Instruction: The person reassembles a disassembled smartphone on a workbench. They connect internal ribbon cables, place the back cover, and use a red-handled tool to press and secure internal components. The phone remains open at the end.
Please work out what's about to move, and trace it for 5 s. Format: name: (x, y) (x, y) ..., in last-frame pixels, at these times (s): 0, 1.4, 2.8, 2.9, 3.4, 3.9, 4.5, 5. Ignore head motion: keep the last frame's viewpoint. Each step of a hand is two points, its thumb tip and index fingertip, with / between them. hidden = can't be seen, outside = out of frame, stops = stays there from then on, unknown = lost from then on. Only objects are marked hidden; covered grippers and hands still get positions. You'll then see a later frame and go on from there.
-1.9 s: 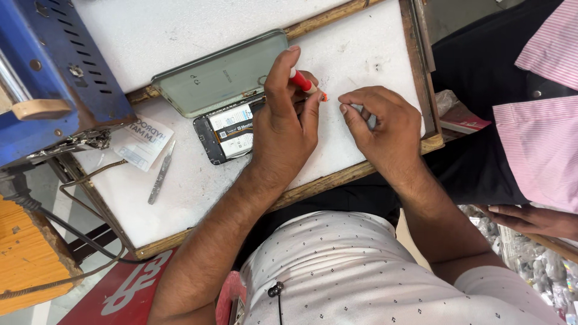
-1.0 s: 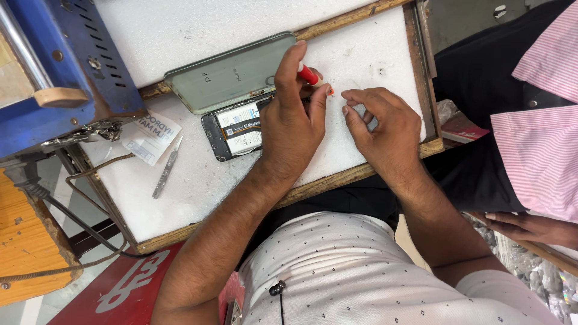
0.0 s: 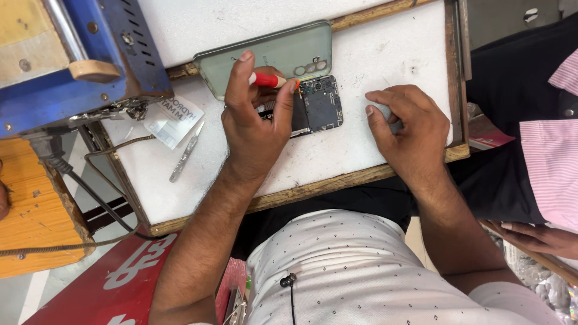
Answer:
left hand: (290, 86)/(252, 62) (308, 89)/(318, 72) (306, 92)/(331, 67) (314, 92)/(329, 63) (291, 90)/(333, 67) (295, 95)/(334, 64) (298, 100)/(330, 63) (297, 102)/(324, 62)
right hand: (370, 108)/(371, 96) (371, 109)/(371, 98) (372, 108)/(370, 97) (371, 108)/(369, 97) (330, 96)/(317, 76) (307, 81)/(308, 65) (309, 76)/(306, 22) (308, 75)/(305, 23)

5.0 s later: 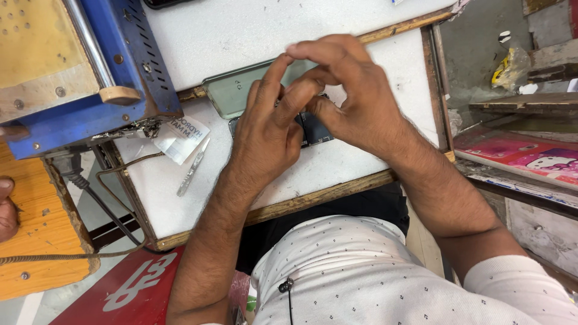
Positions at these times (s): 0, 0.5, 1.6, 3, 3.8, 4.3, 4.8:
red-handled precision screwdriver: hidden hidden (229, 92) (284, 132) (269, 131) stops
left hand: (292, 117)/(315, 80) (292, 115)/(311, 79) (244, 98)/(195, 70) (295, 140)/(274, 106) (283, 137)/(245, 107) (281, 136)/(241, 108) (278, 140)/(252, 103)

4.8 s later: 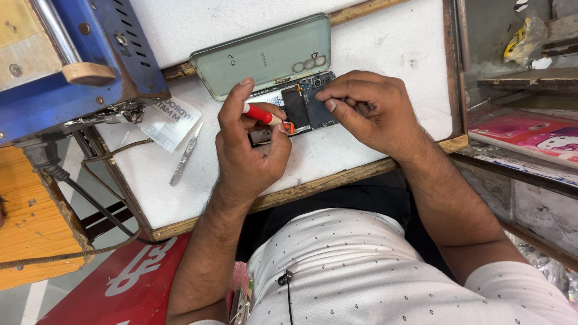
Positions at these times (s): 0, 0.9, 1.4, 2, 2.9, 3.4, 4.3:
red-handled precision screwdriver: (266, 116) (270, 116) (285, 128) (296, 128) (326, 133) hidden hidden
left hand: (278, 125)/(248, 84) (286, 123)/(241, 89) (301, 131)/(272, 109) (309, 128)/(288, 114) (326, 143)/(354, 133) (324, 133)/(349, 117) (324, 141)/(349, 128)
right hand: (330, 103)/(323, 96) (315, 135)/(312, 119) (315, 130)/(316, 118) (366, 76)/(348, 74) (370, 70)/(354, 78) (370, 70)/(355, 76) (371, 60)/(357, 66)

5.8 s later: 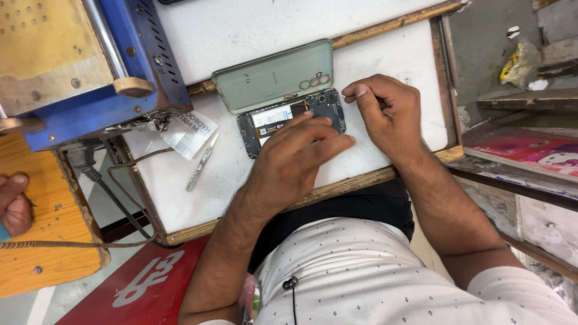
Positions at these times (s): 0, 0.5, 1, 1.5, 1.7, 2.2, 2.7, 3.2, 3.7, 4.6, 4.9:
red-handled precision screwdriver: hidden hidden (271, 119) (243, 109) (251, 112) (305, 130) (315, 132) (317, 121) (330, 75) hidden hidden
left hand: (330, 145)/(351, 134) (321, 138)/(349, 127) (282, 120)/(251, 98) (252, 111)/(215, 92) (259, 114)/(223, 95) (315, 138)/(292, 114) (330, 140)/(307, 118) (333, 127)/(308, 108) (344, 83)/(336, 49) (347, 95)/(381, 75) (350, 91)/(373, 60)
right hand: (360, 85)/(350, 92) (358, 81)/(349, 85) outside outside (379, 35)/(380, 46) (336, 134)/(339, 125) (336, 135)/(343, 129) (349, 124)/(356, 95) (394, 99)/(381, 88) (390, 102)/(369, 105) (391, 102)/(368, 108)

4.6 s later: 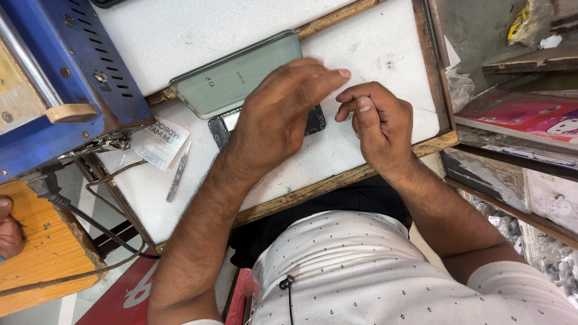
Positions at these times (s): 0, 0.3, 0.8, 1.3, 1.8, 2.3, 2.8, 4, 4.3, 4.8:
red-handled precision screwdriver: hidden hidden hidden hidden hidden hidden hidden (236, 151) (210, 169) (212, 163)
left hand: (314, 96)/(342, 76) (316, 91)/(332, 59) (317, 87)/(339, 54) (316, 87)/(335, 54) (314, 83)/(337, 49) (305, 82)/(327, 49) (303, 82)/(324, 47) (254, 156)/(198, 127) (231, 173)/(185, 158) (231, 168)/(187, 154)
right hand: (363, 98)/(344, 100) (365, 98)/(343, 103) (334, 110)/(340, 65) (334, 114)/(341, 58) (335, 114)/(349, 52) (335, 113)/(349, 51) (335, 115)/(348, 49) (332, 101)/(321, 74) outside outside

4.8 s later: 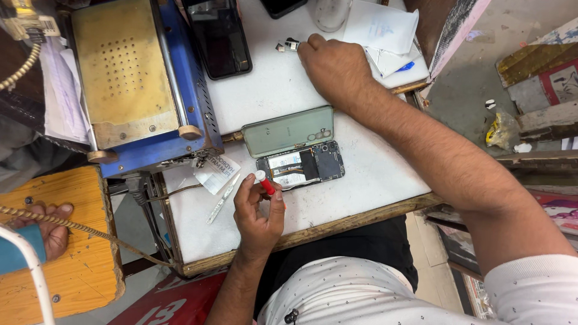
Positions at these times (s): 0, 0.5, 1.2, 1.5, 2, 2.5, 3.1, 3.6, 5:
red-handled precision screwdriver: (267, 186) (269, 189) (304, 190) (312, 193) (316, 190) (331, 172) (336, 172) hidden hidden
left hand: (279, 193)/(253, 175) (279, 192)/(255, 172) (316, 192)/(289, 176) (325, 193)/(301, 178) (330, 189)/(306, 175) (347, 176)/(332, 155) (351, 178)/(338, 155) (354, 180)/(374, 163) (360, 176)/(374, 161)
right hand: (318, 64)/(315, 50) (354, 141)/(356, 141) (331, 191)/(331, 185) (330, 193)/(331, 188) (330, 193)/(334, 182) (373, 161)/(369, 143) (370, 161)/(366, 143) (368, 160)/(364, 143) (364, 167)/(358, 149)

